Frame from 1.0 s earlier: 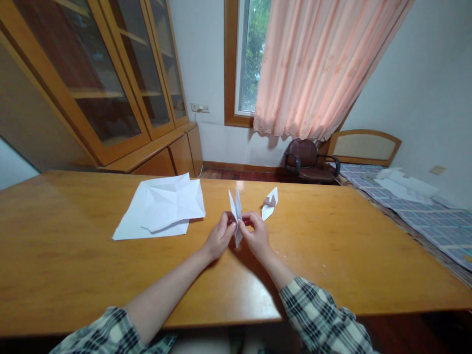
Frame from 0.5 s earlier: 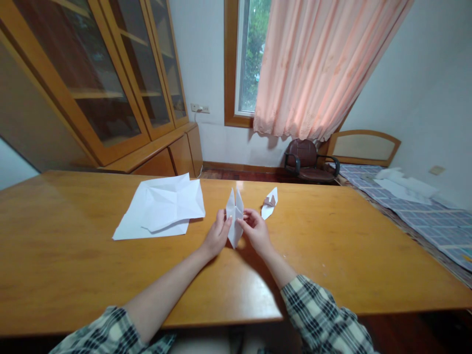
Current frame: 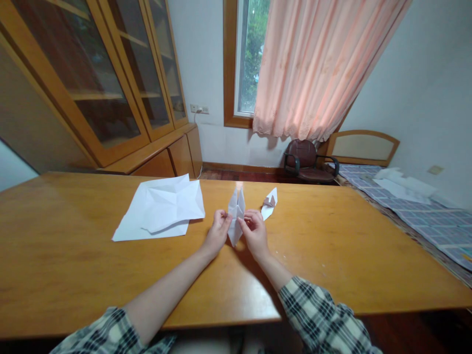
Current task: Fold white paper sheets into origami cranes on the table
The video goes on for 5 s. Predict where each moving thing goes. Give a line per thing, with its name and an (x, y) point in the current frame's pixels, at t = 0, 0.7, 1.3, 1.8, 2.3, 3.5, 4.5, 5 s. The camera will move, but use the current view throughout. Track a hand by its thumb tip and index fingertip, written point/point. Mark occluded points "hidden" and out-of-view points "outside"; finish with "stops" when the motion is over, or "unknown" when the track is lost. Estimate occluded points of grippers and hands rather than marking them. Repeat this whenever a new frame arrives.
white origami paper crane: (236, 217) (238, 216) (236, 214) (236, 215) (234, 217) (238, 220) (232, 229) (237, 230)
left hand: (230, 214)/(228, 216) (236, 219)/(234, 212) (233, 217)/(233, 215) (233, 218)/(236, 216) (233, 221)/(235, 219) (234, 222)/(233, 221) (234, 221)/(235, 219) (237, 223)/(238, 223)
right hand: (240, 219)/(240, 218) (243, 219)/(243, 216) (241, 220)/(240, 220) (242, 222)/(243, 213) (243, 223)/(240, 221) (242, 222)/(243, 222) (243, 241)/(236, 230) (243, 226)/(240, 227)

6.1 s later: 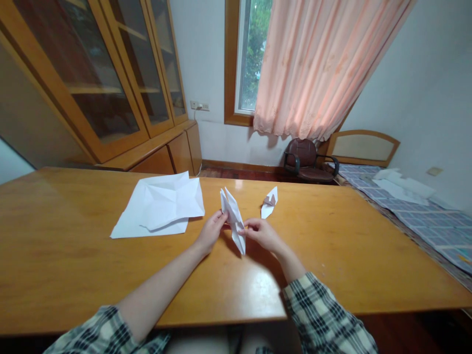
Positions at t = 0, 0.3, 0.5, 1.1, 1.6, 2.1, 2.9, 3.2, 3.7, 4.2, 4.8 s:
white origami paper crane: (234, 219) (234, 221) (234, 220) (233, 220) (233, 211) (237, 213) (241, 212) (241, 212) (242, 217) (241, 220) (240, 223)
left hand: (230, 212)/(233, 215) (231, 214)/(233, 218) (232, 216)/(229, 222) (230, 213)/(231, 218) (233, 214)/(234, 217) (236, 218)/(236, 216) (242, 227)/(239, 218) (238, 221)/(240, 222) (236, 224)/(238, 222) stops
right hand: (239, 231)/(239, 233) (236, 235)/(241, 236) (235, 234)/(242, 237) (237, 225)/(233, 227) (239, 225)/(237, 224) (244, 221)/(240, 220) (243, 221)/(244, 220) (244, 219)/(244, 217) (243, 223)/(245, 222) (244, 225)/(240, 214) (247, 222)/(247, 223)

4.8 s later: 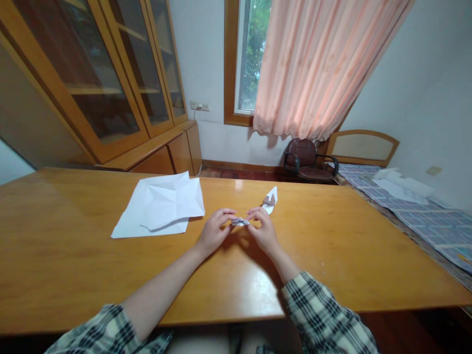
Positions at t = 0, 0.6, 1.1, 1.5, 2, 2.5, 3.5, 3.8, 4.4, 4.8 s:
white origami paper crane: (240, 222) (240, 216) (238, 216) (237, 218) (236, 217) (241, 221) (245, 232) (241, 228) (238, 221) (236, 217)
left hand: (235, 224)/(238, 221) (242, 227)/(241, 221) (239, 224)/(240, 217) (237, 221)/(239, 216) (236, 219)/(236, 216) (241, 225)/(241, 222) (242, 237)/(243, 235) (243, 235)/(245, 224) (241, 229)/(241, 220) (240, 224)/(238, 217)
right hand: (246, 222)/(246, 222) (242, 221)/(245, 215) (246, 222)/(242, 221) (245, 224)/(241, 225) (245, 225)/(238, 226) (256, 207)/(249, 214) (256, 216)/(257, 216) (248, 216)/(251, 222) (247, 215)/(246, 217) (240, 223)/(240, 218)

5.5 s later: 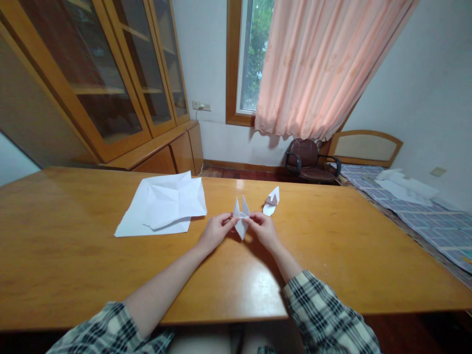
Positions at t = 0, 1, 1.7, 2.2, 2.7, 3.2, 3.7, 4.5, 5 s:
white origami paper crane: (241, 218) (244, 217) (240, 220) (247, 226) (244, 232) stops
right hand: (245, 218)/(243, 219) (244, 217)/(246, 224) (243, 218)/(239, 218) (242, 220)/(243, 225) (238, 227)/(240, 232) (239, 224)/(239, 230) (241, 221)/(239, 226) (243, 219)/(240, 223) (243, 219)/(240, 221)

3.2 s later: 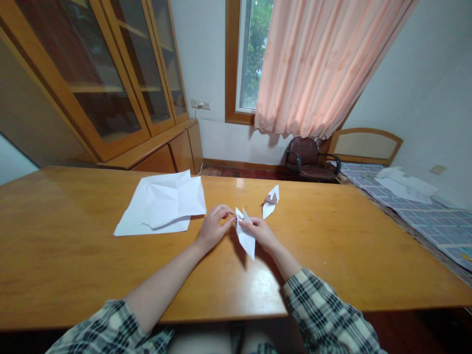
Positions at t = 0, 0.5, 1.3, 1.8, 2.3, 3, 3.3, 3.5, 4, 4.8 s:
left hand: (235, 217)/(234, 217) (235, 218)/(237, 219) (236, 217)/(236, 217) (237, 218)/(237, 217) (236, 218)/(239, 218) (234, 220)/(238, 219) (236, 219)/(237, 219) (237, 220)/(237, 218) (238, 217)/(238, 221) (245, 225)/(242, 221)
right hand: (239, 222)/(238, 229) (240, 219)/(238, 224) (242, 218)/(240, 221) (243, 217)/(240, 220) (243, 218)/(239, 221) (243, 217)/(241, 221) (244, 217)/(241, 220) (245, 216)/(242, 219) (244, 216)/(241, 219) (246, 213)/(244, 217)

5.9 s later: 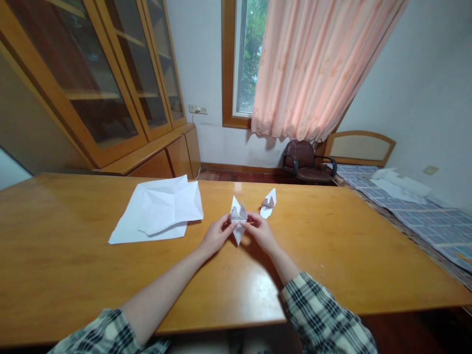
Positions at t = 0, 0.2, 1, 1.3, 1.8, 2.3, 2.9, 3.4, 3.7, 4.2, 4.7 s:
left hand: (237, 225)/(238, 221) (238, 226)/(239, 222) (238, 224)/(239, 221) (235, 222)/(233, 212) (235, 220)/(236, 215) (230, 215)/(235, 215) (232, 217)/(230, 208) (227, 214)/(225, 207) (227, 215)/(225, 208) (226, 215)/(224, 209) (230, 215)/(228, 210)
right hand: (241, 223)/(239, 215) (241, 224)/(239, 215) (241, 223)/(238, 219) (241, 223)/(239, 220) (241, 220)/(245, 213) (242, 218)/(243, 222) (239, 223)/(237, 225) (237, 226)/(236, 225) stops

